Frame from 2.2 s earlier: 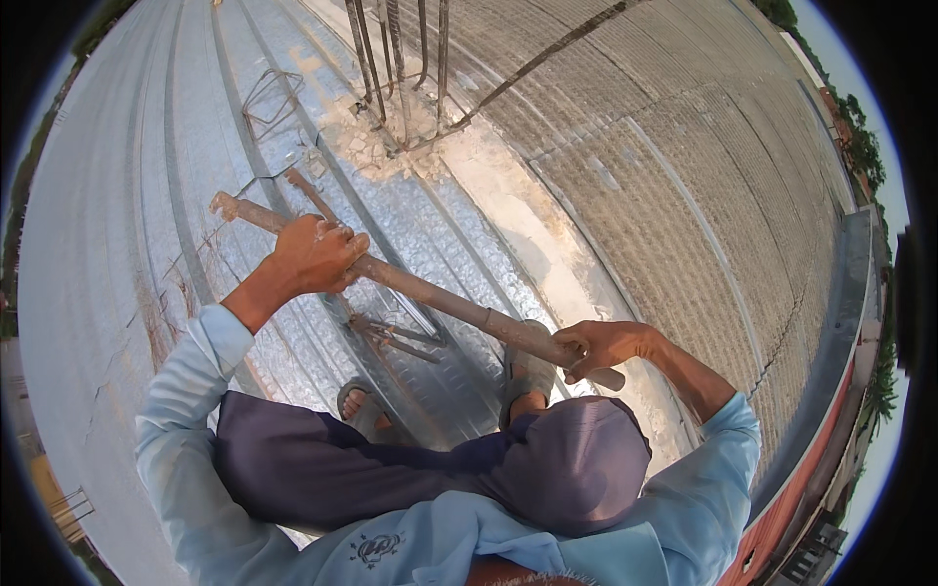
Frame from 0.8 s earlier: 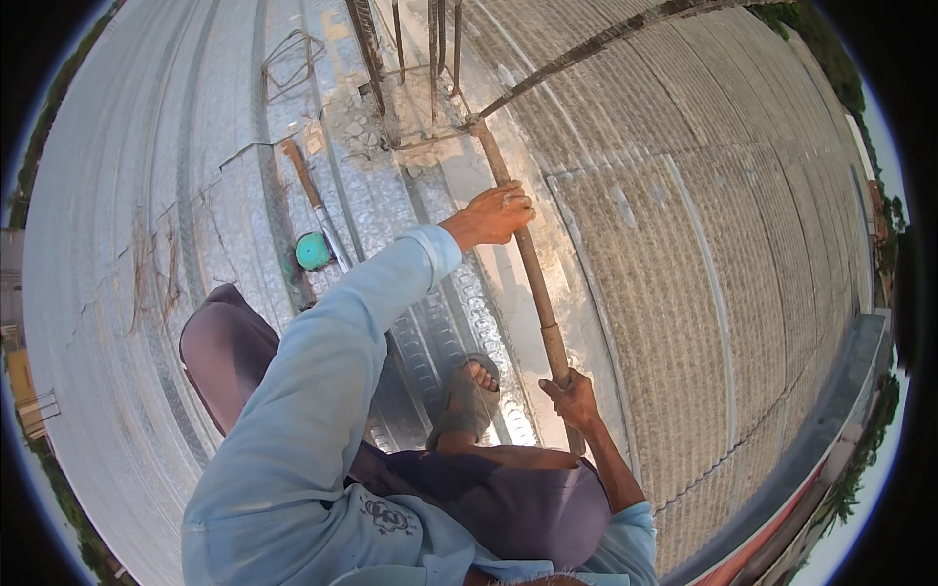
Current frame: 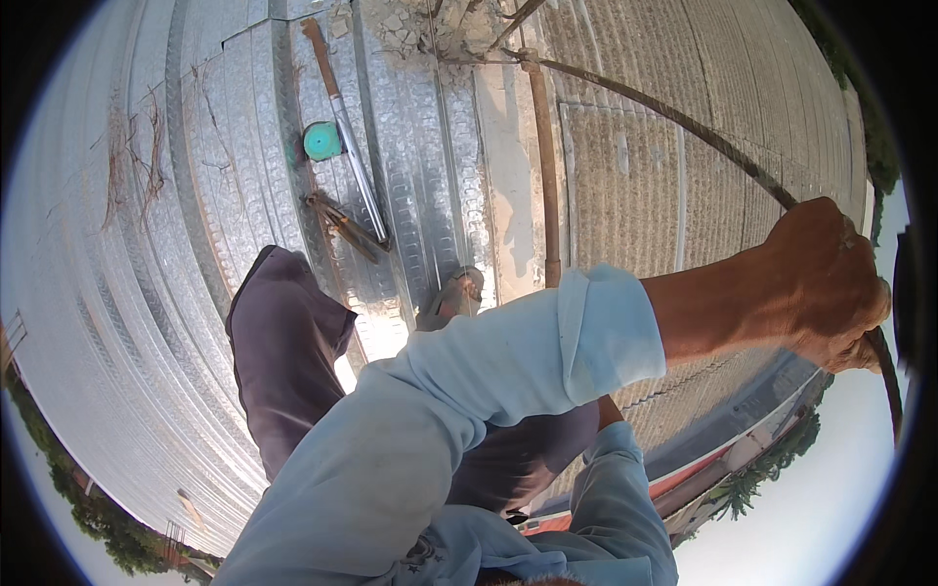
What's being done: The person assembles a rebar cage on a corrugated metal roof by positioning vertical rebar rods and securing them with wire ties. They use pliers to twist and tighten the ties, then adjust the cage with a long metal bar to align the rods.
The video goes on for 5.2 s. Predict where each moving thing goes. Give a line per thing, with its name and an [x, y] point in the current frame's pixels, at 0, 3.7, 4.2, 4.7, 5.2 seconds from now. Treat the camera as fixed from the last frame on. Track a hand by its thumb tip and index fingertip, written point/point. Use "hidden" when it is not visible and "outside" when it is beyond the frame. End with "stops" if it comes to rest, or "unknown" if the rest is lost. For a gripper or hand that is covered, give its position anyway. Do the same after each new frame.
long rusty metal bending bar: [551, 220] hidden hidden [565, 204] [575, 194]
long ribbed rebar rod: [703, 133] hidden [709, 90] [710, 93] [695, 15]

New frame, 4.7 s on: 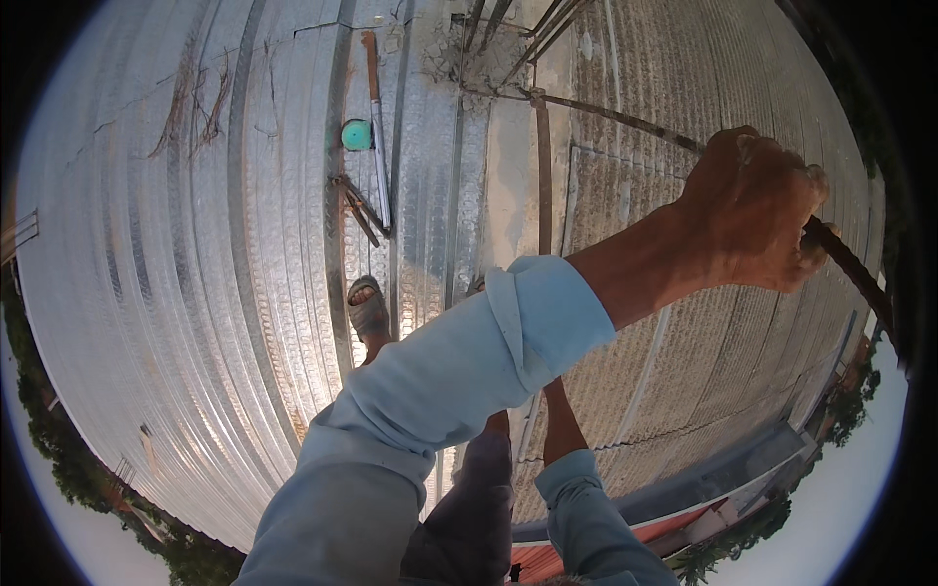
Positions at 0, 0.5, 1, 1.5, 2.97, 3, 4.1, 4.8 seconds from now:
long rusty metal bending bar: [545, 227] [549, 214] [567, 213] [561, 190] [561, 184] [557, 179] [560, 223] [558, 213]
long ribbed rebar rod: [674, 138] [689, 63] outside [703, 26] outside outside [637, 18] [637, 18]
left hand: [813, 237]/[792, 225] [836, 92]/[831, 71] unknown
right hand: [522, 345]/[527, 348] [535, 359]/[541, 361] [568, 400]/[573, 400] [549, 370]/[552, 373] [559, 386]/[563, 389] [557, 385]/[561, 389] [536, 357]/[545, 355] [544, 322]/[550, 321]

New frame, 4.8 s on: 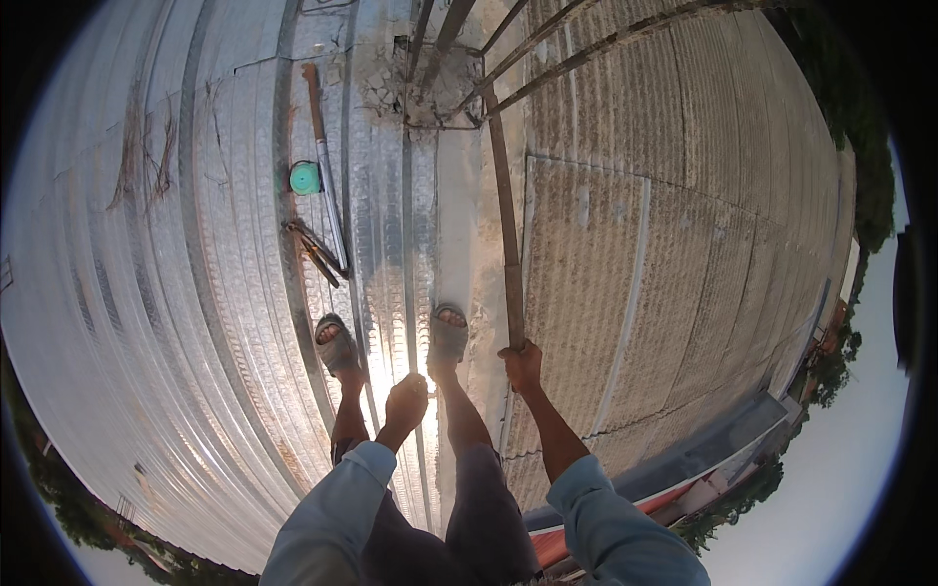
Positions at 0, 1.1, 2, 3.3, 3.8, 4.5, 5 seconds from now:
long rusty metal bending bar: [510, 242] [515, 241] [523, 336] [173, 214] [96, 181] [120, 98] [167, 95]
left hand: [424, 384]/[423, 381] [707, 73]/outside [294, 425]/[300, 424] [113, 342]/[129, 339] [105, 156]/[110, 170] [126, 87]/[121, 108] [169, 97]/[162, 111]
right hand: [503, 352]/[509, 348] [526, 355]/[529, 357] [541, 439]/[546, 443] [301, 346]/[322, 327] [117, 284]/[133, 271] [300, 73]/[315, 73] [356, 13]/[359, 8]

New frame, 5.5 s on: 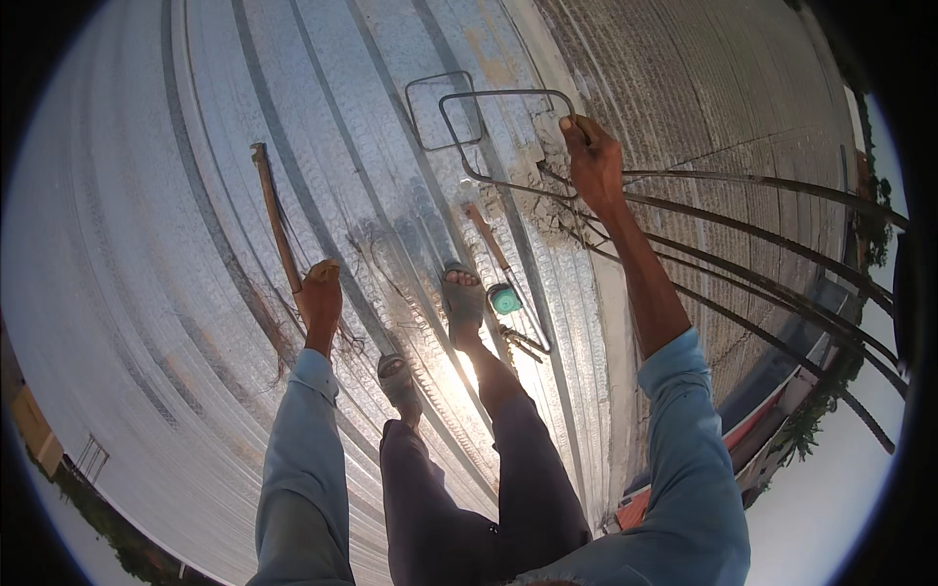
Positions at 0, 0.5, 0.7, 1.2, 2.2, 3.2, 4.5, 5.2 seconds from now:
long rusty metal bending bar: [287, 261] [323, 255] stops
square rebar stirrup: [510, 142] [807, 498] outside [802, 549] hidden hidden [855, 304] [840, 300]
left hand: [334, 266]/[333, 264] [810, 446]/[776, 407] outside/[732, 563] unknown
right hand: [565, 124]/[566, 130] [832, 510]/[811, 511] [768, 579]/[754, 572] [801, 543]/[792, 528] unknown

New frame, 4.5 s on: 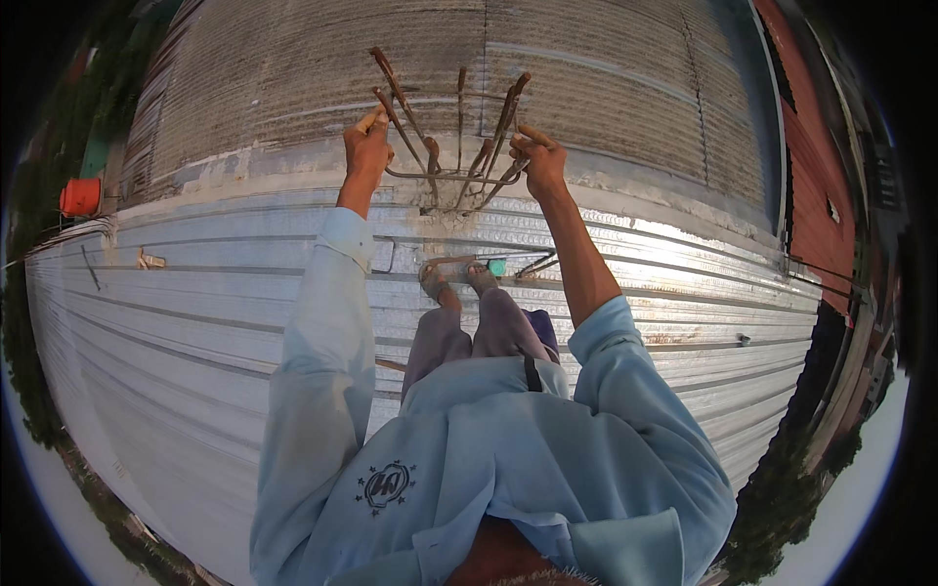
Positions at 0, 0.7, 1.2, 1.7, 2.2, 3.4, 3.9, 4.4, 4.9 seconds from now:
square rebar stirrup: [451, 149] [462, 151] [468, 159] [465, 170] [469, 182] [463, 172] [459, 171] [462, 178] [462, 179]
left hand: [386, 115]/[387, 109] [407, 131]/[410, 121] [413, 135]/[417, 126] [414, 151]/[418, 141] [426, 162]/[429, 151] [421, 147]/[433, 147] [421, 147]/[423, 143] [431, 157]/[432, 153] [425, 150]/[434, 152]
right hand: [516, 141]/[518, 129] [527, 141]/[529, 137] [522, 160]/[519, 160] [512, 161]/[512, 162] [507, 183]/[509, 184] [501, 164]/[499, 170] [493, 168]/[493, 163] [491, 172]/[492, 180] [488, 178]/[492, 182]

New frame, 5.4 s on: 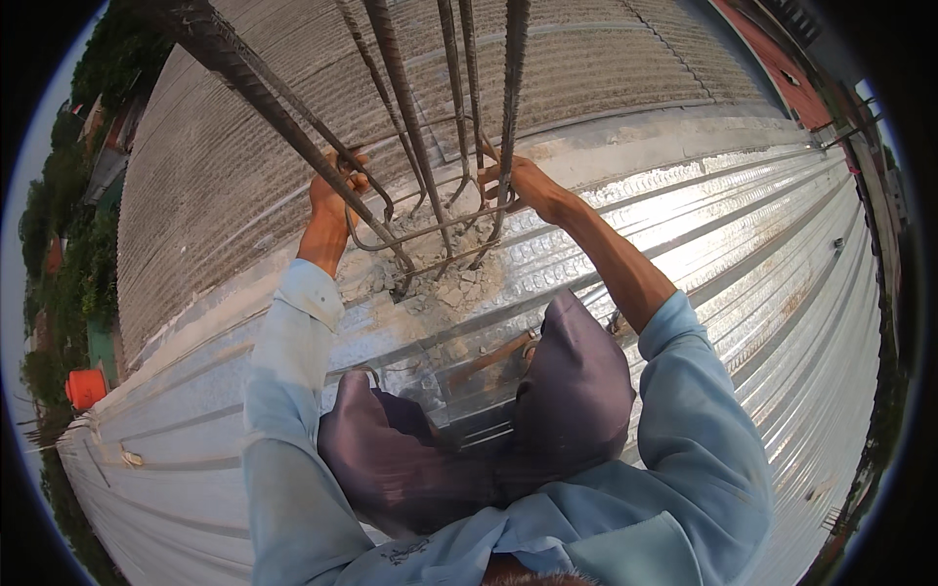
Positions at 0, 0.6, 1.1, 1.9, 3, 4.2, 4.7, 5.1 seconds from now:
square rebar stirrup: [421, 188] [419, 176] [437, 196] [435, 188] [419, 215] [441, 205] stops
left hand: [328, 150]/[348, 150] [335, 147]/[361, 150] [355, 154]/[377, 154] [350, 158]/[376, 158] [346, 161]/[353, 175] [376, 164]/[397, 175] [377, 158]/[394, 171] [375, 162]/[392, 167]
right hand: [483, 166]/[481, 154] [485, 130]/[470, 140] [501, 146]/[484, 153] [496, 146]/[481, 154] [476, 147]/[456, 161] [502, 153]/[496, 161] stops

